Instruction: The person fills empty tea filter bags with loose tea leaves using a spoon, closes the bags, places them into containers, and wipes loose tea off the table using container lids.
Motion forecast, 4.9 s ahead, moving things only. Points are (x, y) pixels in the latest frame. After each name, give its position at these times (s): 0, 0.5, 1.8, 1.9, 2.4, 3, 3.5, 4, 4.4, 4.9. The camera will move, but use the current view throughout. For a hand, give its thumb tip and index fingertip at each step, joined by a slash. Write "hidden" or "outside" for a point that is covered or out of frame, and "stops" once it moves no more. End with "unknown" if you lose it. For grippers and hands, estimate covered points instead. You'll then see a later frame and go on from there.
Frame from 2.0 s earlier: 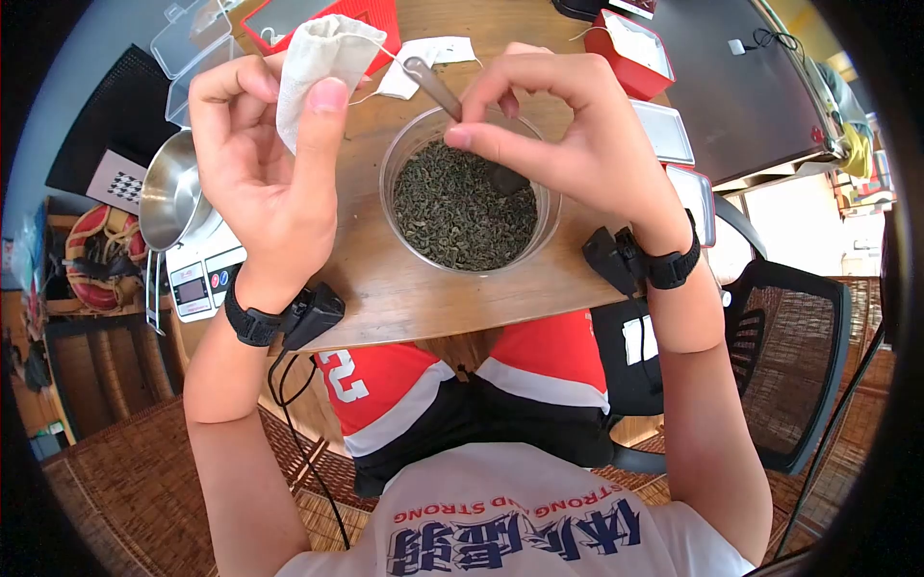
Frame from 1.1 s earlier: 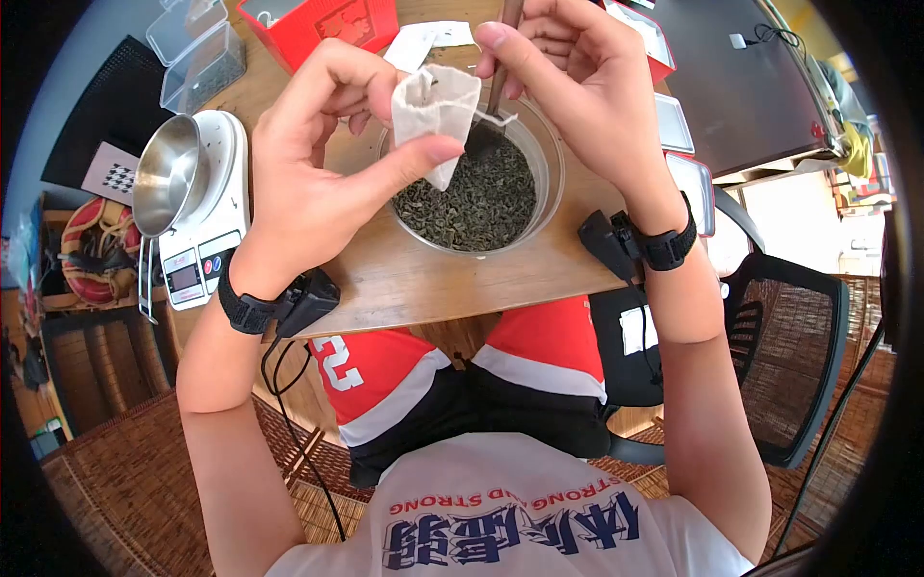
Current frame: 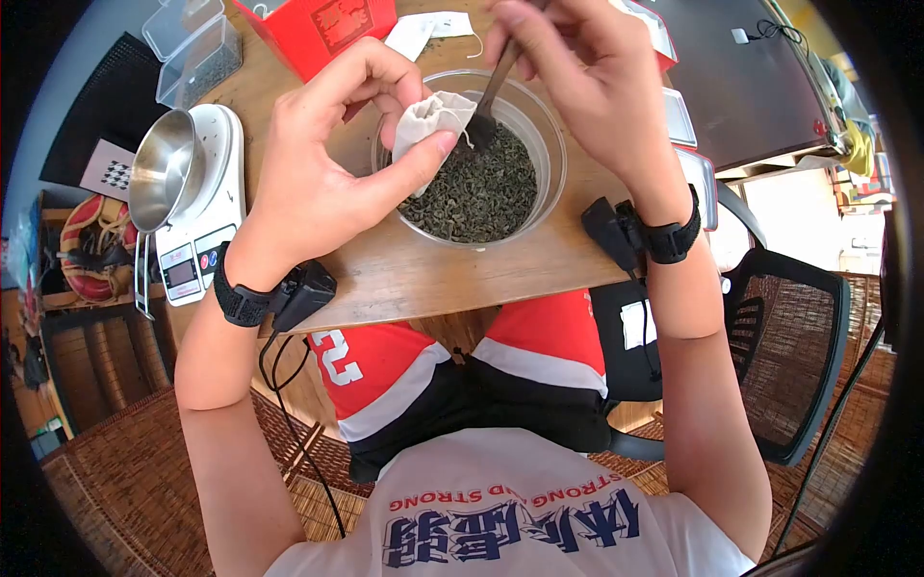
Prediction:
metal spoon: (500, 75) (495, 102) (545, 34) (542, 37) (557, 42) (581, 44) (585, 38) (512, 109) (477, 105) (477, 105)
right hand: (514, 4)/(501, 3) (487, 29)/(463, 40) outside outside outside outside unknown

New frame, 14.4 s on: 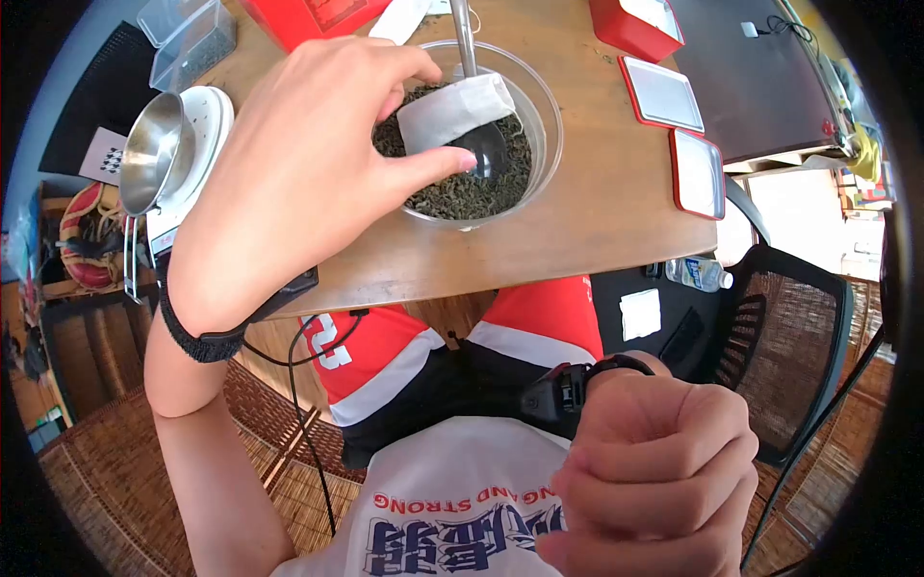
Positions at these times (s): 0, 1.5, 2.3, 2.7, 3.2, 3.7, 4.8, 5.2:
white drawstring tea filter bag: (453, 111) (422, 98) (422, 113) (427, 112) stops
left hand: (436, 150)/(427, 80) (411, 111)/(401, 99) (412, 109)/(396, 103) (405, 108)/(395, 103) (411, 107)/(397, 104) (409, 109)/(398, 103) (418, 112)/(401, 105) (417, 108)/(405, 103)
right hand: (582, 562)/(589, 541) (498, 1)/(484, 14) outside (489, 1)/outside (468, 23)/outside (471, 22)/outside (480, 8)/outside (474, 8)/outside

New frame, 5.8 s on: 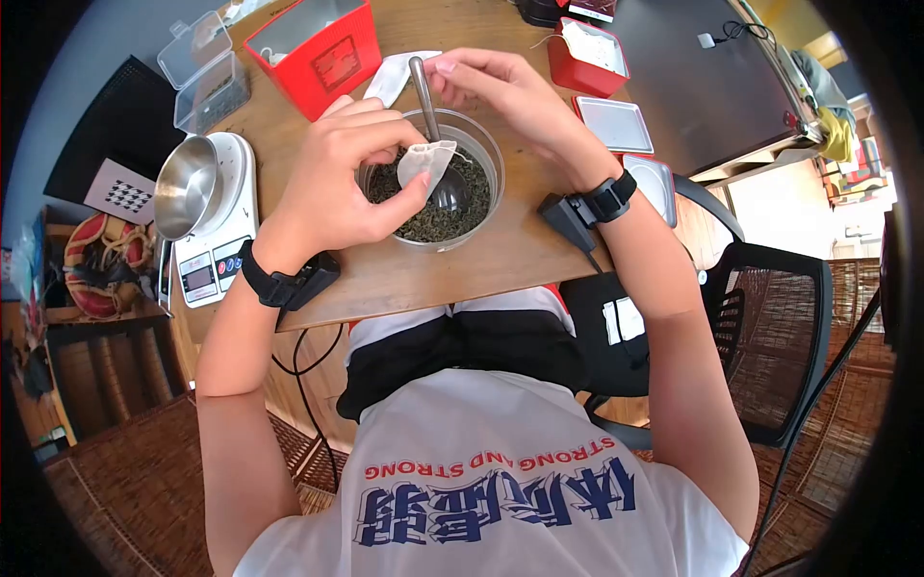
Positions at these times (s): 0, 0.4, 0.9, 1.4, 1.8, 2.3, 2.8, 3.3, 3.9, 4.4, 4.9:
white drawstring tea filter bag: (426, 166) (432, 173) (425, 161) (413, 146) (418, 145) (410, 142) (427, 140) (447, 157) (390, 167) (404, 170) (407, 176)
metal spoon: (432, 127) (450, 121) (426, 175) (426, 175) (426, 175) (426, 175) (426, 175) (426, 175) (426, 175) (435, 119) (429, 117)
left hand: (415, 174)/(407, 158) (410, 169)/(413, 158) (401, 162)/(408, 116) (402, 141)/(397, 98) (399, 140)/(409, 117) (403, 116)/(398, 107) (403, 116)/(399, 104) (409, 146)/(406, 131) (392, 163)/(390, 152) (364, 166)/(379, 156) (369, 162)/(383, 156)
right hand: (446, 69)/(422, 72) (439, 82)/(423, 90) (459, 87)/(467, 64) (431, 116)/(424, 111) (438, 111)/(421, 110) (443, 107)/(429, 104) (456, 128)/(445, 120) (449, 126)/(439, 120) (431, 101)/(401, 96) (443, 97)/(419, 94) (437, 83)/(431, 24)

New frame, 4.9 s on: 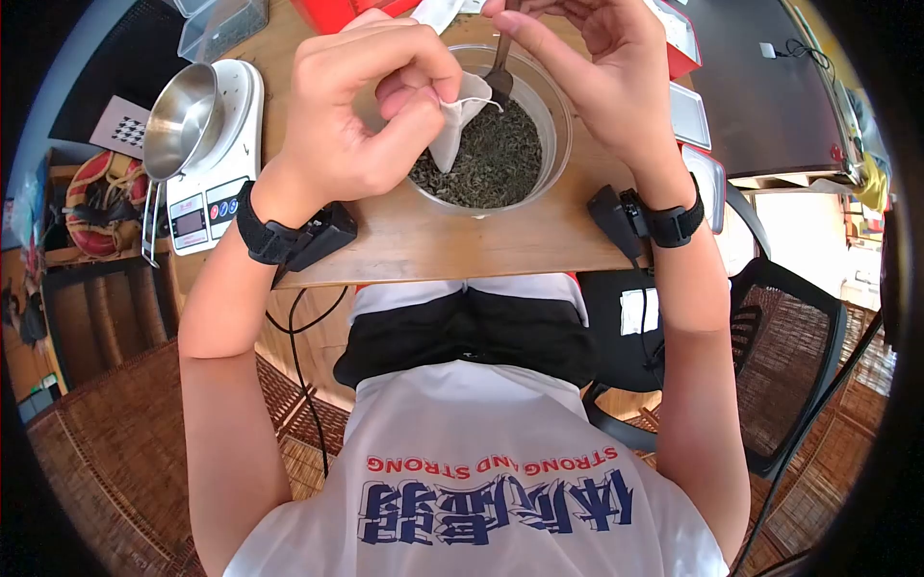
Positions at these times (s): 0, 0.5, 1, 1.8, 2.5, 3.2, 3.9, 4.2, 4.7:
metal spoon: (502, 49) (527, 66) (519, 79) (595, 31) (595, 16) (589, 27) (550, 39) (531, 50) (526, 55)
left hand: (408, 97)/(427, 92) (408, 98)/(440, 94) (424, 86)/(447, 89) (418, 80)/(441, 81) (424, 93)/(444, 91) (427, 91)/(445, 89) (416, 92)/(443, 88) (428, 88)/(449, 89) (449, 102)/(473, 95)
right hand: (511, 13)/outside outside/(541, 7) (538, 3)/(534, 40) outside outside outside outside outside (522, 219)/(582, 192)

